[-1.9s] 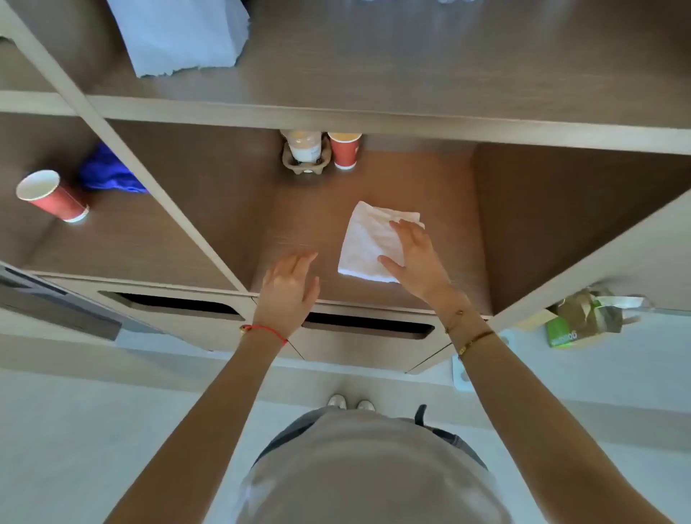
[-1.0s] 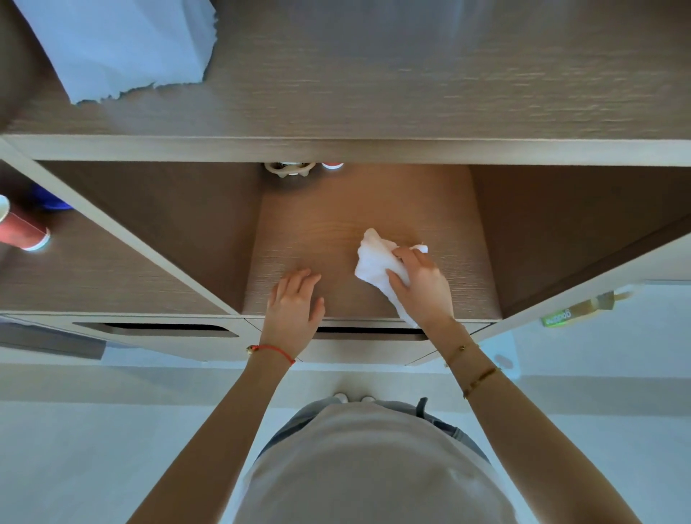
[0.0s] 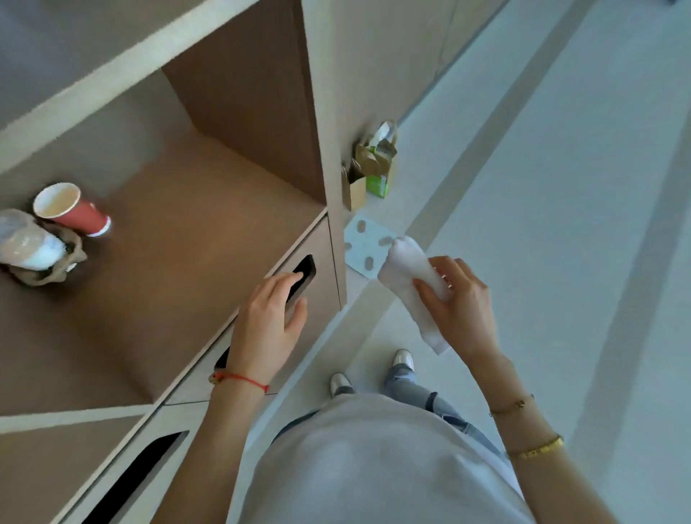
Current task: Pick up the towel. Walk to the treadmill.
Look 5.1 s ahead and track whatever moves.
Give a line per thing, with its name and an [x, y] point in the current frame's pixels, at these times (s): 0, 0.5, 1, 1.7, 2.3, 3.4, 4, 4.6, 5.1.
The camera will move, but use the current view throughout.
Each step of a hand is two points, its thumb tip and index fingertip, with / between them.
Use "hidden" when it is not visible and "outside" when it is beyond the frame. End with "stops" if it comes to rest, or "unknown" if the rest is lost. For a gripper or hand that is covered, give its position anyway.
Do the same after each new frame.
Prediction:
white towel: [417, 287] [593, 372] outside outside outside outside outside outside outside
left hand: [300, 300]/[300, 278] [460, 319]/[464, 298] outside outside outside outside outside outside outside
right hand: [421, 282]/[427, 270] [602, 370]/[612, 362] outside outside outside outside outside outside outside

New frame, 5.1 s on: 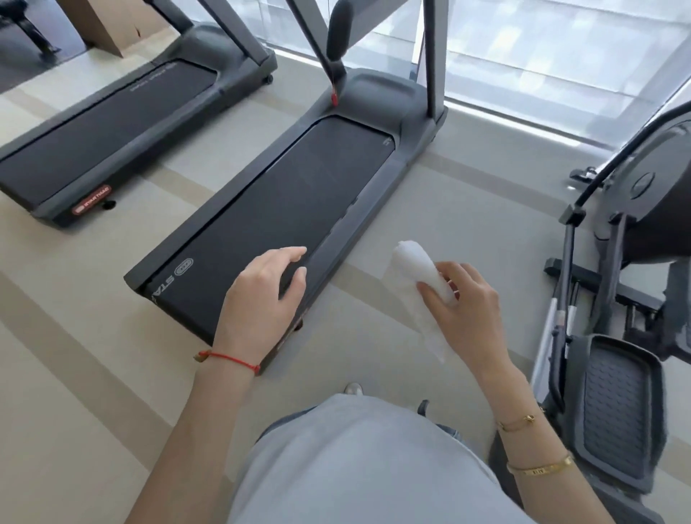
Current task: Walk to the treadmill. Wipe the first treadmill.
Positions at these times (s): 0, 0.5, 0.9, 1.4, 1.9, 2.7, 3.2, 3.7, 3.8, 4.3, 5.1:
white towel: [421, 293] [416, 149] [413, 46] outside outside outside outside outside outside outside outside
left hand: [298, 270]/[301, 252] [335, 135]/[335, 126] [352, 48]/[347, 41] [346, 6]/outside [338, 0]/[333, 1] outside/[337, 5] [342, 3]/[335, 5] [339, 12]/[335, 14] [340, 13]/[331, 11] [343, 12]/[330, 8] [348, 7]/[332, 7]
right hand: [426, 286]/[431, 278] [418, 143]/[421, 140] [417, 39]/[418, 35] outside outside outside outside outside/[334, 2] outside outside outside

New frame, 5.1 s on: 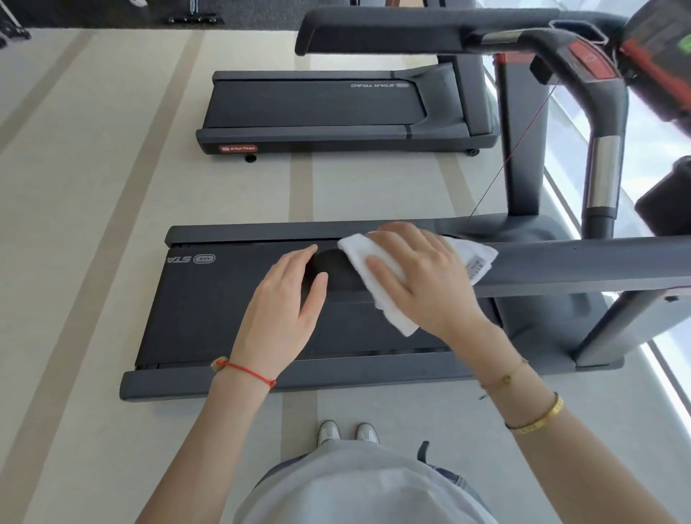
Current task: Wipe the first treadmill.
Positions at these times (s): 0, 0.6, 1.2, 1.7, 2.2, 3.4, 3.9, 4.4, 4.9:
white towel: [415, 273] [492, 267] [517, 259] [513, 261] [478, 266] [435, 269] [456, 261] [483, 266] [533, 269]
left hand: [319, 274]/[316, 246] [368, 257]/[372, 247] [406, 245]/[407, 252] [406, 241]/[406, 247] [368, 251]/[363, 246] [339, 269]/[337, 243] [339, 270]/[338, 243] [339, 268]/[338, 244] [420, 254]/[420, 245]
right hand: [379, 254]/[379, 247] [462, 232]/[466, 251] [480, 234]/[485, 254] [467, 252]/[462, 238] [431, 265]/[429, 237] [401, 244]/[403, 244] [423, 232]/[433, 250] [453, 235]/[453, 243] [503, 241]/[497, 238]

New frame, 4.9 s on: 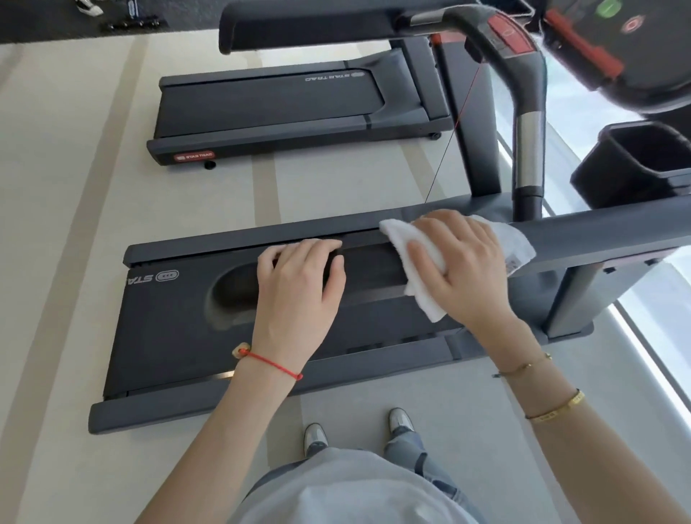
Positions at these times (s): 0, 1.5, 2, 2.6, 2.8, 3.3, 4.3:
white towel: [452, 260] [554, 242] [544, 239] [390, 256] [338, 262] [364, 272] [481, 256]
left hand: [333, 258]/[336, 248] [425, 239]/[424, 238] [417, 243]/[407, 237] [295, 269]/[291, 254] [262, 275]/[257, 255] [253, 283]/[254, 260] [377, 256]/[377, 246]
right hand: [418, 235]/[417, 231] [516, 224]/[508, 219] [507, 215]/[503, 226] [341, 234]/[351, 238] [289, 239]/[302, 246] [320, 264]/[327, 244] [450, 235]/[448, 226]

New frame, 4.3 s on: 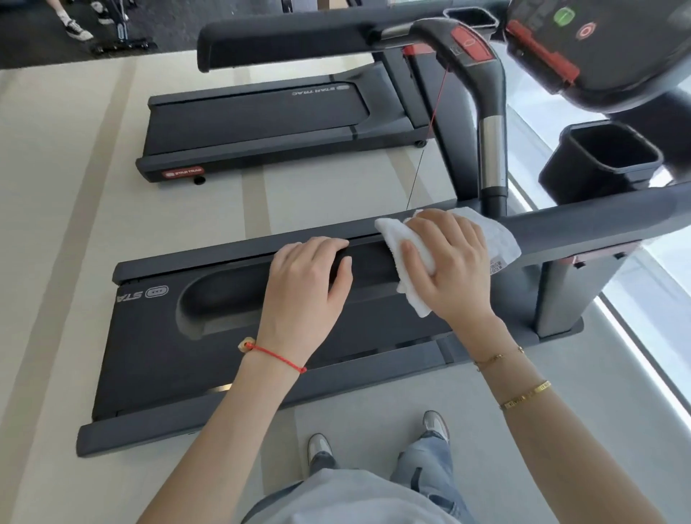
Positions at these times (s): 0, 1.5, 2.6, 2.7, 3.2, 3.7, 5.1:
white towel: [444, 255] [613, 222] [618, 222] [643, 216] [652, 215] [664, 213] [552, 220]
left hand: [341, 259]/[342, 249] [535, 210]/[521, 220] [536, 212]/[522, 219] [536, 212]/[523, 218] [535, 212]/[523, 219] [577, 212]/[566, 208] [432, 243]/[425, 231]
right hand: [412, 235]/[412, 227] [583, 195]/[573, 206] [587, 207]/[576, 198] [614, 196]/[598, 193] [626, 192]/[612, 187] [638, 206]/[627, 188] [516, 209]/[505, 211]

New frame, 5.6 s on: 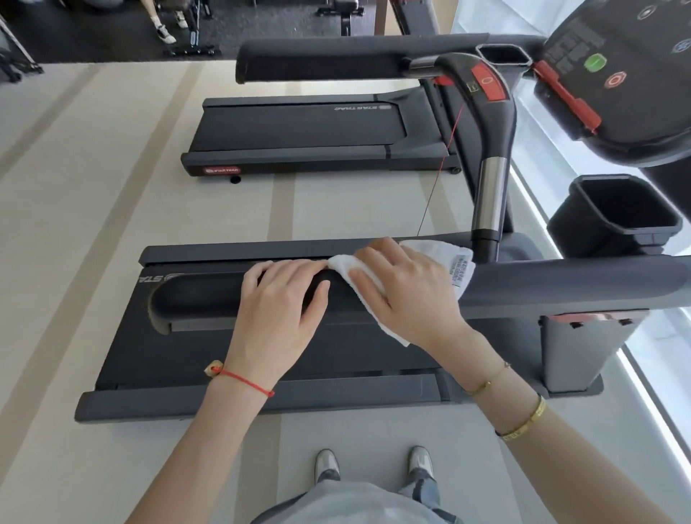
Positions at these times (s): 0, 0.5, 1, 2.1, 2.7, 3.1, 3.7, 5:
white towel: [405, 282] [355, 287] [388, 282] [614, 283] outside [659, 223] [653, 208] [649, 204]
left hand: [320, 282]/[321, 268] [248, 281]/[247, 272] [248, 278]/[253, 271] [537, 265]/[535, 258] [609, 228]/[598, 217] [593, 203]/[568, 183] stops
right hand: [361, 264]/[365, 263] [307, 260]/[322, 268] [345, 251]/[363, 271] [571, 270]/[569, 253] outside [648, 206]/[643, 179] [637, 196]/[630, 165] [636, 198]/[622, 163]

